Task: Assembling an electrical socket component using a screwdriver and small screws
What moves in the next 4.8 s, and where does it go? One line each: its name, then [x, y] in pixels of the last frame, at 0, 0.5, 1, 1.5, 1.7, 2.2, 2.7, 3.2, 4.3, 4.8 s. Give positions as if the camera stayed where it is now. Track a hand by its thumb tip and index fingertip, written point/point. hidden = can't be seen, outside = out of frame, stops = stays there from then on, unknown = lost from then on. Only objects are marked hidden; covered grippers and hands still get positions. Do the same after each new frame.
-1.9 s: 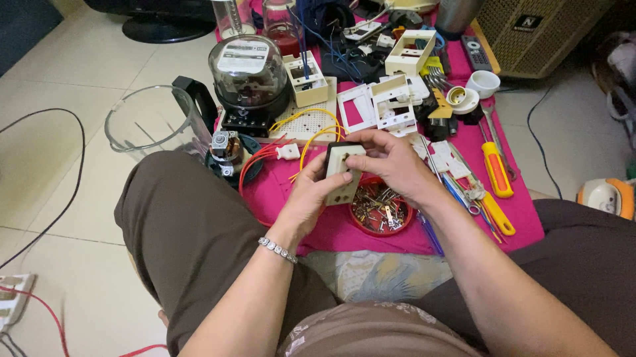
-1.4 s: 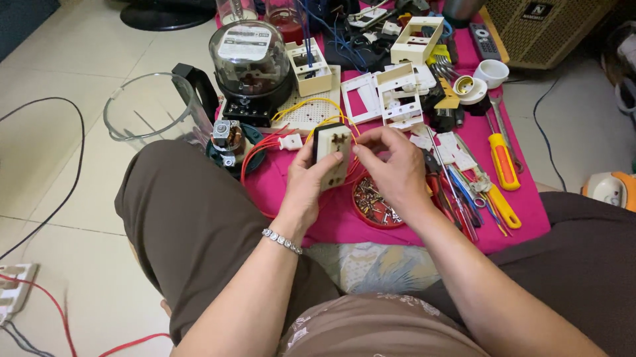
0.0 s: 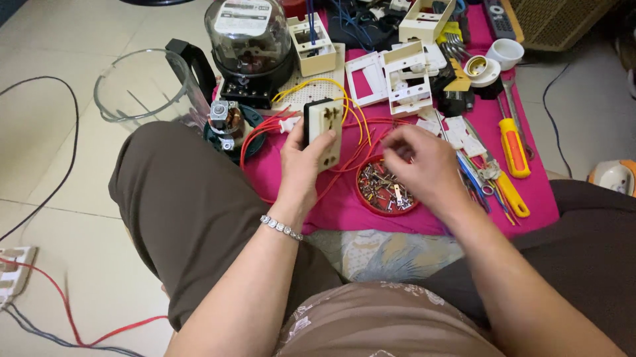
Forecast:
cream and black electrical socket: [324, 134] [336, 138] [341, 136] [340, 136] [341, 137] [341, 139] [340, 140] [340, 140] [349, 141] [348, 142]
left hand: [336, 134]/[316, 112] [347, 143]/[328, 117] [353, 146]/[337, 119] [354, 147]/[339, 119] [356, 148]/[339, 119] [353, 146]/[336, 120] [350, 144]/[333, 117] [350, 144]/[332, 117] [359, 149]/[344, 121] [360, 150]/[344, 122]
right hand: [386, 156]/[385, 147] [393, 208]/[389, 203] [406, 203]/[398, 202] [395, 202]/[387, 201] [379, 203]/[372, 203] [391, 188]/[386, 182] [396, 180]/[386, 166] [387, 203]/[379, 199] [429, 200]/[407, 201] [439, 194]/[417, 188]

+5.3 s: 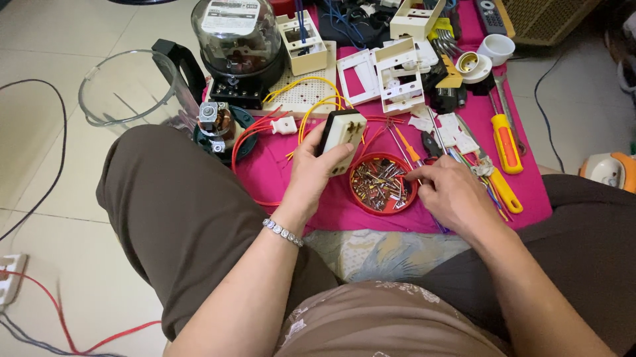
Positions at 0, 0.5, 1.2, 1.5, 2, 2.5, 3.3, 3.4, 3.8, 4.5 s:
small silver screw: hidden hidden hidden hidden hidden hidden hidden hidden [394, 176] [390, 151]
right hand: [428, 189]/[410, 181] [398, 197]/[404, 198] [399, 192]/[399, 188] [405, 167]/[399, 167] [412, 187]/[413, 182] [424, 190]/[418, 186] [408, 199]/[407, 193] [414, 188]/[409, 176] [408, 180]/[404, 176] [403, 152]/[399, 154]

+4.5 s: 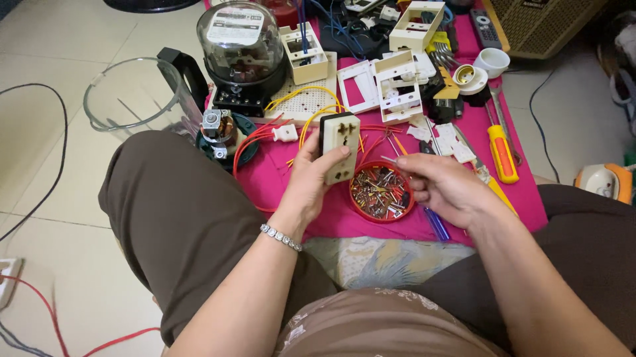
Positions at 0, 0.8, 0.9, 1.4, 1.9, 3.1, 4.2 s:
small silver screw: [389, 160] [348, 135] [348, 136] [353, 138] [355, 138] hidden hidden
left hand: [351, 152]/[332, 124] [345, 151]/[331, 126] [346, 151]/[332, 125] [350, 158]/[337, 129] [350, 158]/[338, 131] [328, 131]/[320, 117] [343, 154]/[327, 126]
right hand: [402, 161]/[397, 162] [358, 147]/[360, 142] [359, 146]/[360, 141] [359, 140]/[367, 131] [355, 138]/[367, 127] [342, 155]/[349, 131] [451, 199]/[458, 188]

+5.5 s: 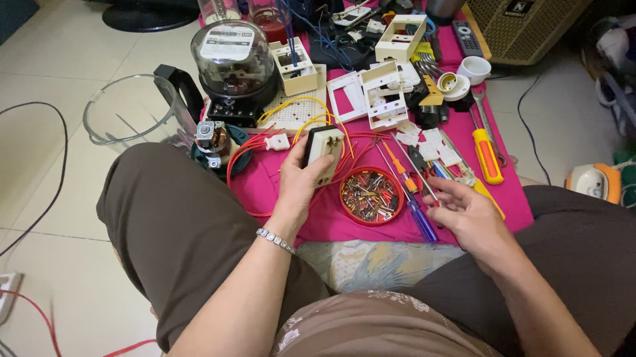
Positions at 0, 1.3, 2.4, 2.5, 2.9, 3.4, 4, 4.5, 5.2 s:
long red-handled screwdriver: [437, 200] [402, 189] [397, 191] [394, 191] [394, 196] [396, 204] stops
right hand: [427, 215]/[431, 180] [420, 218]/[411, 193] [412, 220]/[406, 196] [411, 222]/[404, 195] [410, 226]/[403, 199] [422, 208]/[397, 206] [414, 212]/[404, 224] [421, 209]/[402, 213] [410, 222]/[401, 215]

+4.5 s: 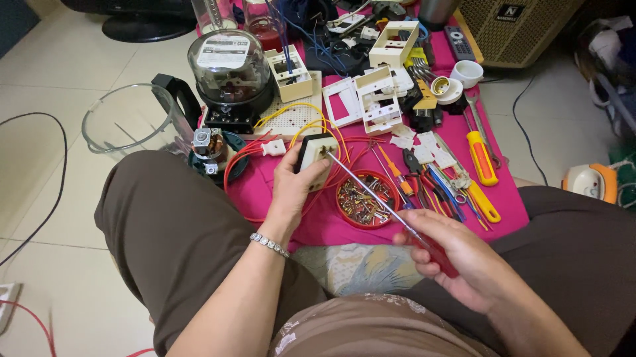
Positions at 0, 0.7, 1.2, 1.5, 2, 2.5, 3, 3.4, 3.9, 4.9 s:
cream and black electrical socket: [317, 161] [317, 161] [319, 160] [318, 160] [311, 160] [305, 150] [307, 146] [309, 138] [328, 146] [328, 148]
long red-handled screwdriver: [393, 214] [393, 211] [394, 211] [390, 212] [388, 213] [423, 181] [432, 190] [422, 189] [401, 172] [401, 172]
left hand: [323, 164]/[313, 143] [322, 164]/[314, 143] [323, 165]/[310, 141] [324, 164]/[315, 143] [318, 159]/[309, 138] [309, 144]/[300, 136] [296, 140]/[297, 141] [318, 155]/[298, 135] [331, 169]/[310, 138] [331, 169]/[312, 140]
right hand: [415, 215]/[396, 219] [404, 227]/[396, 221] [415, 217]/[401, 234] [401, 223]/[389, 221] [401, 218]/[373, 224] [432, 191]/[425, 194] [428, 199]/[431, 180] [419, 203]/[424, 184] [412, 194]/[409, 181] [399, 199]/[377, 194]

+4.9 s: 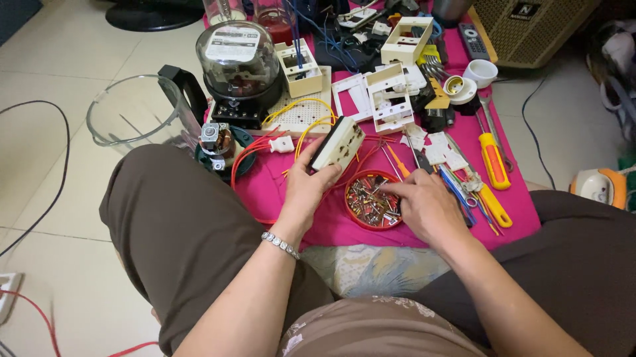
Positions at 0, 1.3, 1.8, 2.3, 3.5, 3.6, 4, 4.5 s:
right hand: [407, 199]/[385, 193] [405, 202]/[383, 196] [403, 201]/[380, 193] [409, 208]/[389, 206] [392, 207]/[386, 202] [393, 206]/[386, 202] [400, 200]/[398, 194] [413, 187]/[398, 166]

